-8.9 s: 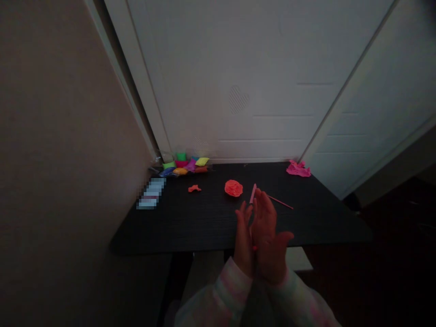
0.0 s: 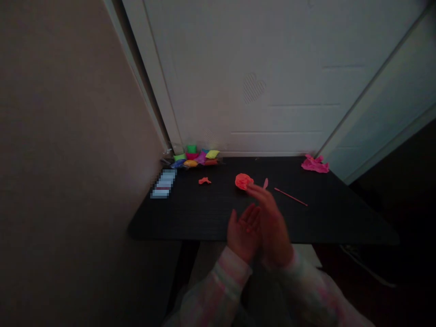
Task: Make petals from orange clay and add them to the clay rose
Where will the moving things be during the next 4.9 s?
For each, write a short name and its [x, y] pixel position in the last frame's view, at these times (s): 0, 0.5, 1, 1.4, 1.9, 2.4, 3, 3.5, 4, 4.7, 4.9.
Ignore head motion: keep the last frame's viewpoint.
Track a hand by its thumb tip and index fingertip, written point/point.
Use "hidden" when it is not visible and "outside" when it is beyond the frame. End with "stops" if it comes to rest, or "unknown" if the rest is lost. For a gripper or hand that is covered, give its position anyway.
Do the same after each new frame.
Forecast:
small orange clay petal: hidden [241, 227] [240, 227] [250, 219] [251, 220] [254, 220] [255, 218] [254, 213] [253, 195] [254, 180] [254, 180]
left hand: [239, 204]/[251, 203] [227, 201]/[245, 202] [224, 201]/[250, 204] [240, 203]/[251, 207] [253, 215]/[255, 217] [254, 216]/[257, 218] [256, 217]/[258, 215] [247, 210]/[249, 208] [236, 187]/[232, 179] [244, 193]/[242, 168] [243, 194]/[245, 169]
right hand: [266, 211]/[246, 191] [244, 234]/[240, 228] [243, 230]/[238, 228] [253, 224]/[249, 219] [254, 224]/[251, 216] [257, 224]/[252, 218] [256, 223]/[253, 216] [256, 218]/[252, 214] [254, 203]/[250, 200] [255, 182]/[253, 178] [255, 183]/[252, 178]

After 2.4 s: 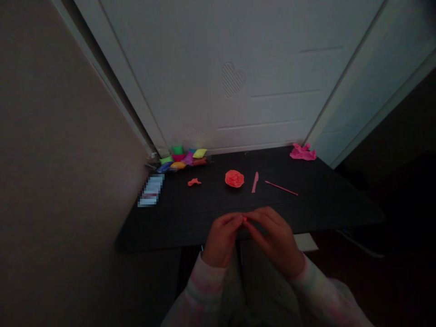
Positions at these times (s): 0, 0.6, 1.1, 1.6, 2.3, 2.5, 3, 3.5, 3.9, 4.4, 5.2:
small orange clay petal: [245, 220] [245, 217] [245, 211] [244, 192] [244, 176] [244, 176] [241, 178] [237, 184] hidden hidden hidden
left hand: [244, 216]/[247, 216] [247, 216]/[249, 213] [238, 209]/[240, 206] [226, 185]/[222, 178] [235, 190]/[231, 165] [235, 191]/[233, 166] [236, 195]/[237, 170] [239, 196]/[237, 169] [238, 197]/[237, 169] [235, 191]/[231, 166] [199, 184]/[198, 179]
right hand: [248, 223]/[242, 217] [248, 222]/[243, 215] [247, 216]/[243, 212] [245, 200]/[241, 197] [245, 178]/[242, 174] [245, 178]/[242, 174] [243, 180]/[240, 177] [240, 186]/[237, 183] [238, 188]/[234, 184] [249, 174]/[245, 169] [261, 175]/[256, 171]

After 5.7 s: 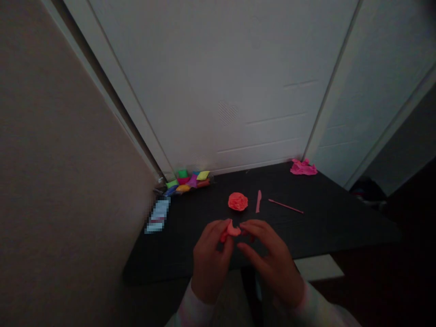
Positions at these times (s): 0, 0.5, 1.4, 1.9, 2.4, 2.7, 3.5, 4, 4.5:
irregular lump of orange clay: [230, 231] [236, 248] [228, 244] [230, 247] [213, 234] [205, 219] [201, 213] [199, 210] [197, 210]
small pinch of orange clay: hidden hidden hidden [239, 247] [250, 235] [255, 223] [256, 230] hidden hidden
left hand: [227, 234]/[232, 222] [243, 249]/[243, 244] [228, 240]/[227, 240] [234, 245]/[233, 244] [213, 229]/[212, 230] [210, 215]/[207, 216] [205, 208]/[203, 207] [202, 209]/[203, 204] [236, 221]/[247, 219]
right hand: [242, 245]/[238, 228] [245, 253]/[241, 252] [247, 245]/[238, 237] [237, 250]/[233, 250] [253, 232]/[253, 233] [256, 221]/[256, 217] [259, 222]/[257, 220] [260, 223]/[265, 233] [248, 234]/[244, 231]

